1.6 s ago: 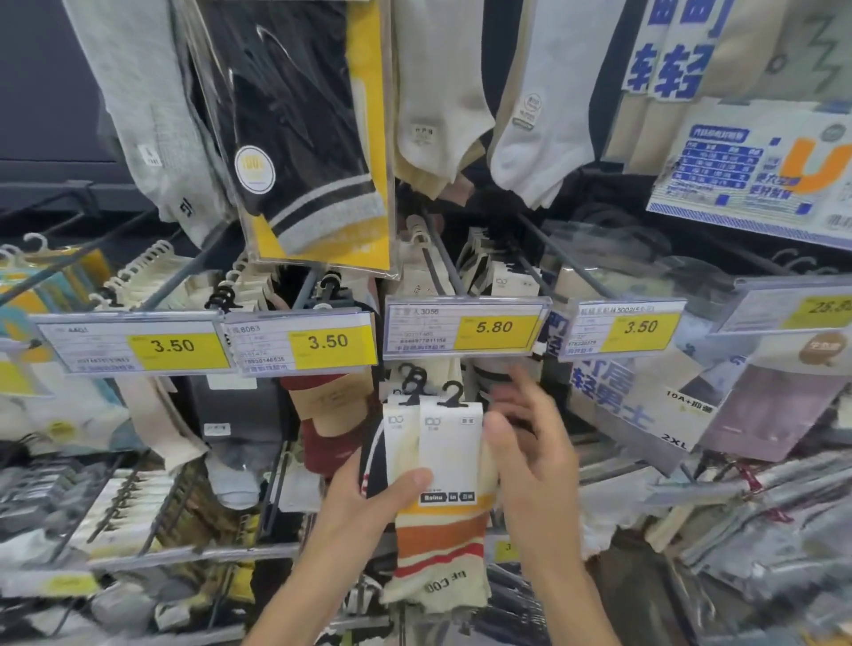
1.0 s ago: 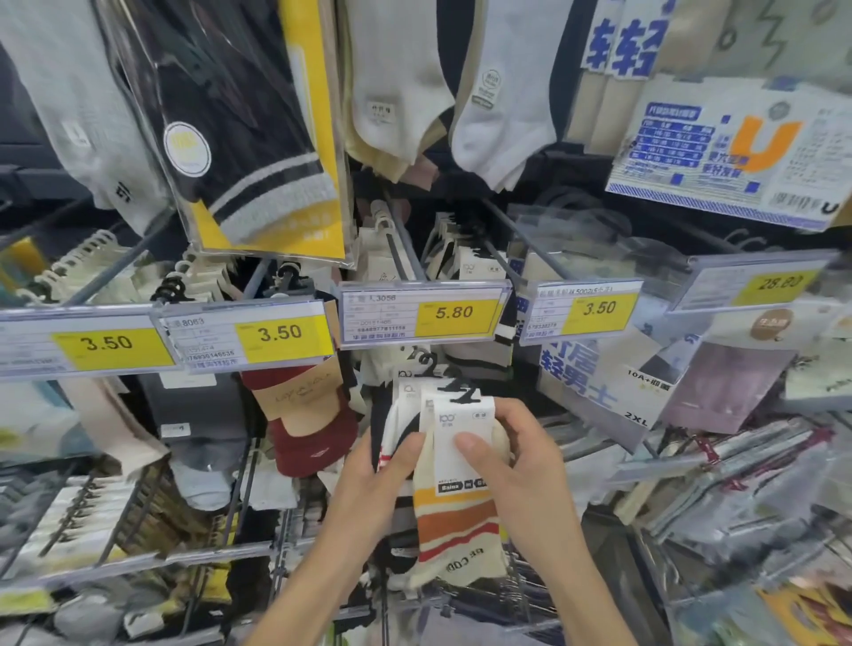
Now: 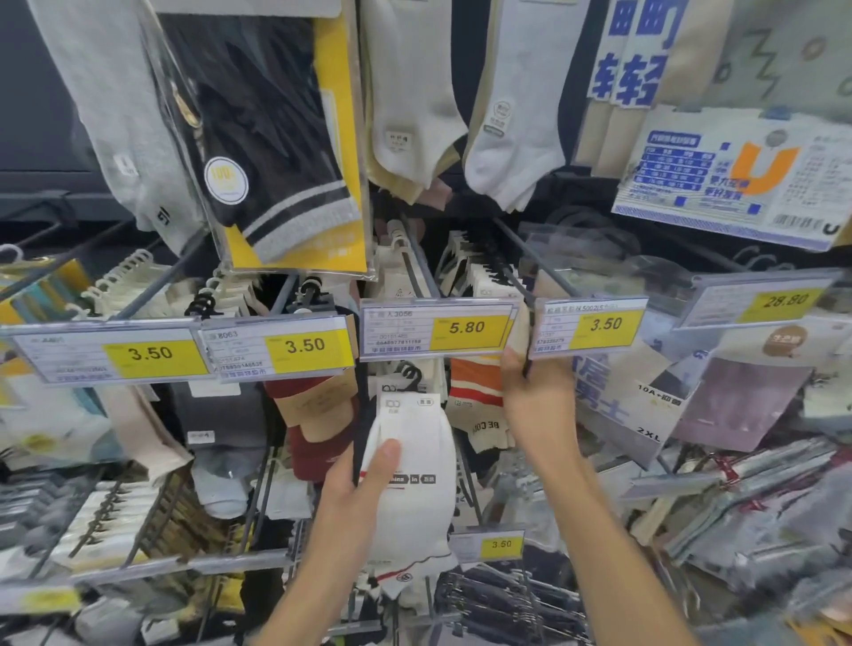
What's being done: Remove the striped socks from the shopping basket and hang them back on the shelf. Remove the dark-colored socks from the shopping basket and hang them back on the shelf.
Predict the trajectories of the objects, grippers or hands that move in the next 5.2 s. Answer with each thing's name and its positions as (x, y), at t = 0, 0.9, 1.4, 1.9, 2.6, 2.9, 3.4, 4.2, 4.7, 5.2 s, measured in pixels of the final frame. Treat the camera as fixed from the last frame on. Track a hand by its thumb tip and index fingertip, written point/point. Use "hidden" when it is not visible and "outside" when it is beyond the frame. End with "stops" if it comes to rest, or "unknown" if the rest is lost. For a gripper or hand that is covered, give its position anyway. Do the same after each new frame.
white socks with red stripes: (413, 490) (447, 499) (499, 460) (511, 389) hidden hidden hidden hidden hidden hidden
black ankle socks with handwritten tag: (365, 440) (391, 459) (399, 458) (410, 489) (486, 459) (503, 399) stops
left hand: (389, 444)/(392, 428) (413, 453)/(423, 426) (371, 434)/(398, 423) (387, 442)/(402, 428) (429, 463)/(449, 455) (416, 512)/(423, 497) (418, 557)/(429, 533) outside outside outside
right hand: (506, 351)/(511, 324) (456, 443)/(468, 395) (525, 381)/(533, 349) (524, 328)/(528, 307) (511, 398)/(523, 356) (526, 339)/(527, 306) (531, 411)/(549, 364) outside outside outside

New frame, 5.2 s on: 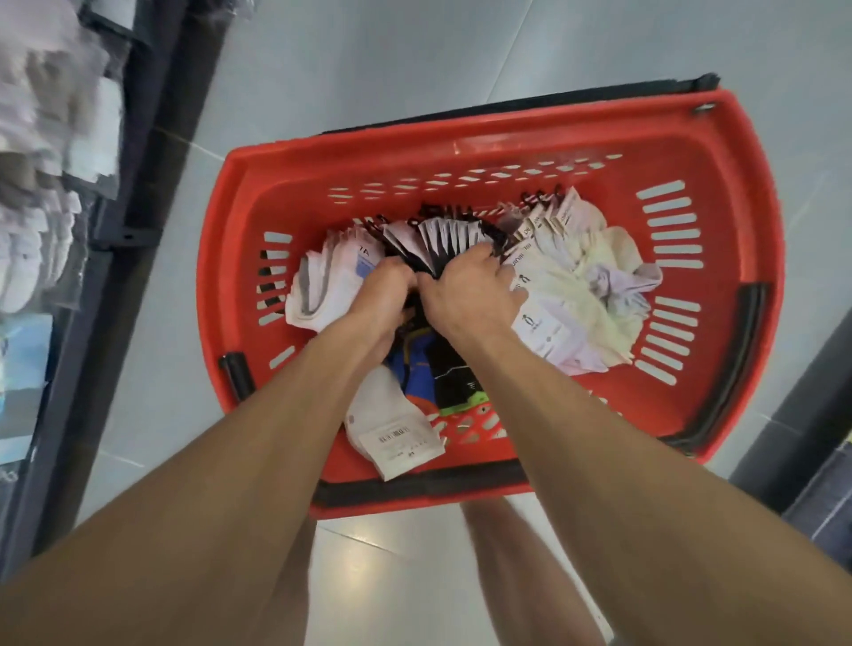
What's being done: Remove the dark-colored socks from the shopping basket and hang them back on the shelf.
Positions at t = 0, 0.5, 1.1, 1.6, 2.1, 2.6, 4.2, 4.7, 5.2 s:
left hand: (414, 289)/(428, 276) (411, 287)/(409, 263) unknown
right hand: (420, 272)/(493, 244) (451, 279)/(467, 248) unknown

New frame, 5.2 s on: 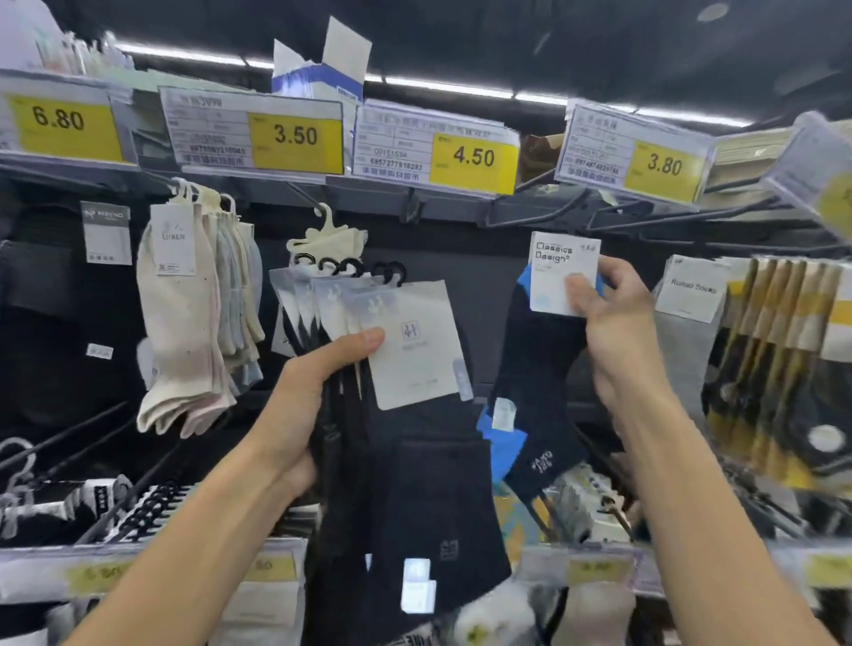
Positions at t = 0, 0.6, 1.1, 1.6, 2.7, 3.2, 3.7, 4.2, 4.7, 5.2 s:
navy socks with blue heel: (543, 366) (512, 347) (511, 319) stops
black dress socks with white label: (429, 459) (424, 459) (423, 450) (438, 339) (399, 269) (399, 269) hidden hidden hidden hidden
black dress socks with white label: hidden hidden hidden (356, 431) (388, 435) (432, 377) (430, 332) (386, 323) stops
bunch of dark grey dress socks: (339, 440) (333, 436) (326, 431) (293, 419) (305, 420) (312, 392) (325, 405) (338, 404) (340, 397) (421, 359)
left hand: (381, 341)/(410, 343) (387, 353)/(411, 349) (365, 343)/(389, 342) (327, 335)/(354, 334) (331, 318)/(366, 318) (320, 320)/(361, 342) (343, 351)/(350, 333) (351, 354)/(352, 335) (355, 346)/(356, 317) (361, 358)/(380, 339)
right hand: (569, 275)/(575, 257) (544, 285)/(550, 259) (411, 351)/(420, 316) (434, 259)/(435, 230) (386, 348)/(392, 313) (448, 307)/(442, 271) (430, 272)/(453, 215) (425, 271)/(452, 209) (363, 319)/(362, 278) (456, 256)/(455, 225)

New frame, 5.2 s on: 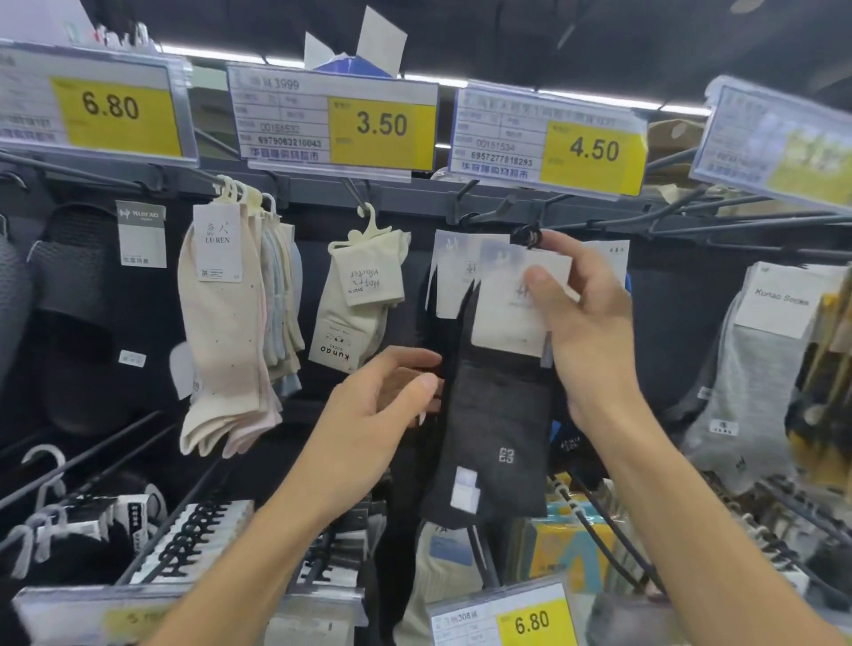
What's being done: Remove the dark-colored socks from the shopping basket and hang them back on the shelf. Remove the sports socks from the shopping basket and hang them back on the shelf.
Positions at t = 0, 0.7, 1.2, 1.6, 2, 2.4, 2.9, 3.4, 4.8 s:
bunch of dark grey dress socks: (503, 384) (484, 347) (488, 353) stops
left hand: (429, 379)/(446, 357) (458, 427)/(442, 375) outside/(819, 553) unknown
right hand: (532, 264)/(533, 229) (490, 244)/(495, 212) outside/(789, 555) unknown

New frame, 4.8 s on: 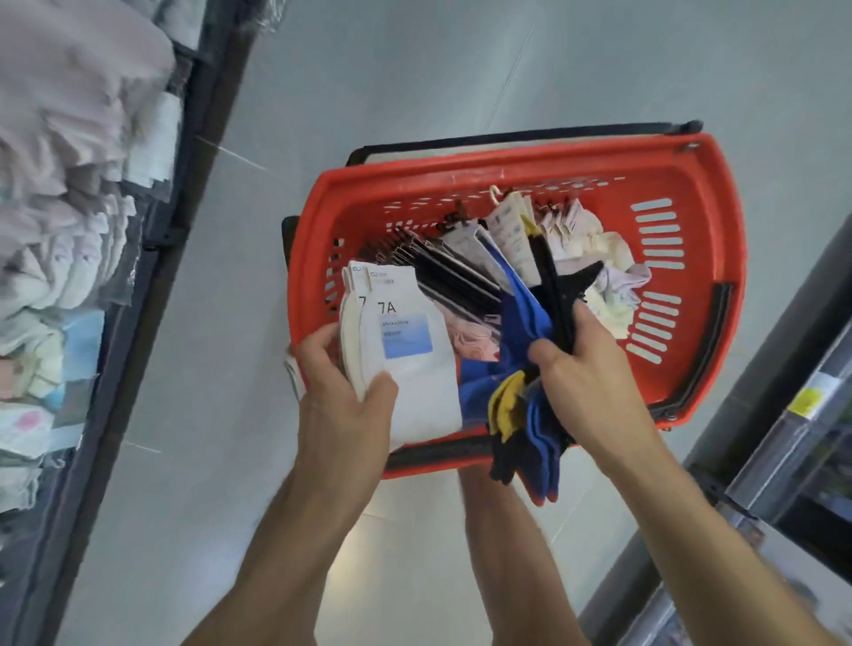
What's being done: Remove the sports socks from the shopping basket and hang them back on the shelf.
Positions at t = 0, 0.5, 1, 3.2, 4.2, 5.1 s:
white socks with 7A label: (399, 353) (366, 414) (426, 405) hidden hidden hidden
bunch of blue and black sports socks: (530, 366) (610, 425) (780, 551) hidden hidden hidden
left hand: (380, 374)/(352, 324) (319, 453)/(238, 359) (413, 437)/(461, 425) unknown

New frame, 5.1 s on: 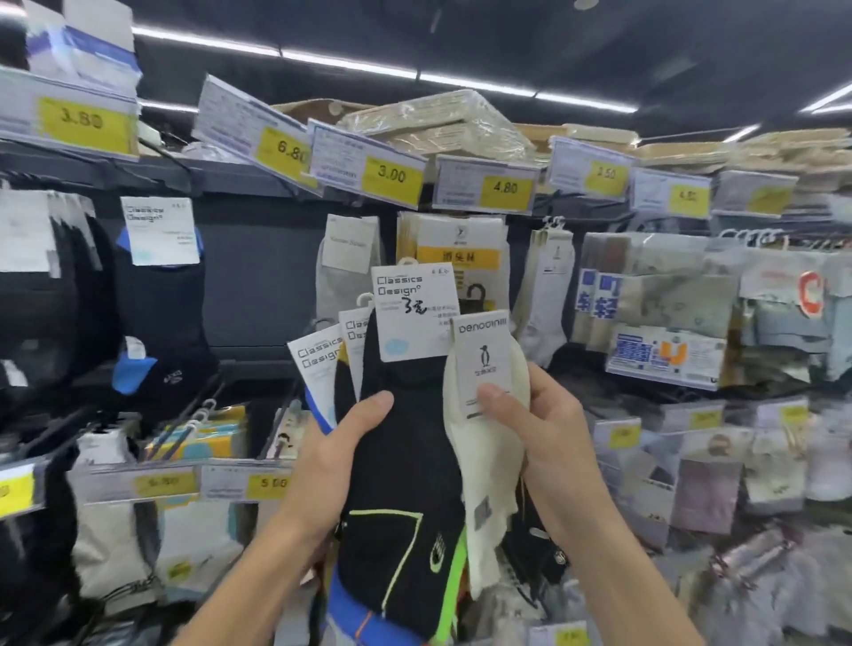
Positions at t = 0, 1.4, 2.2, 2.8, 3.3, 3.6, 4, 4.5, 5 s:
bunch of blue and black sports socks: (402, 466) (528, 416) (470, 423) (234, 526) (68, 541) (25, 531) outside outside outside
cream socks with penguin label: (487, 446) (579, 285) (579, 285) hidden hidden hidden hidden hidden hidden
left hand: (386, 401)/(392, 368) (524, 372)/(503, 349) (437, 416)/(436, 391) (171, 514)/(169, 442) outside outside outside outside outside
right hand: (482, 388)/(475, 363) (589, 294)/(601, 259) (553, 314)/(534, 301) (325, 355)/(305, 338) (132, 394)/(129, 370) (65, 404)/(92, 378) outside/(7, 297) outside (7, 309)/outside

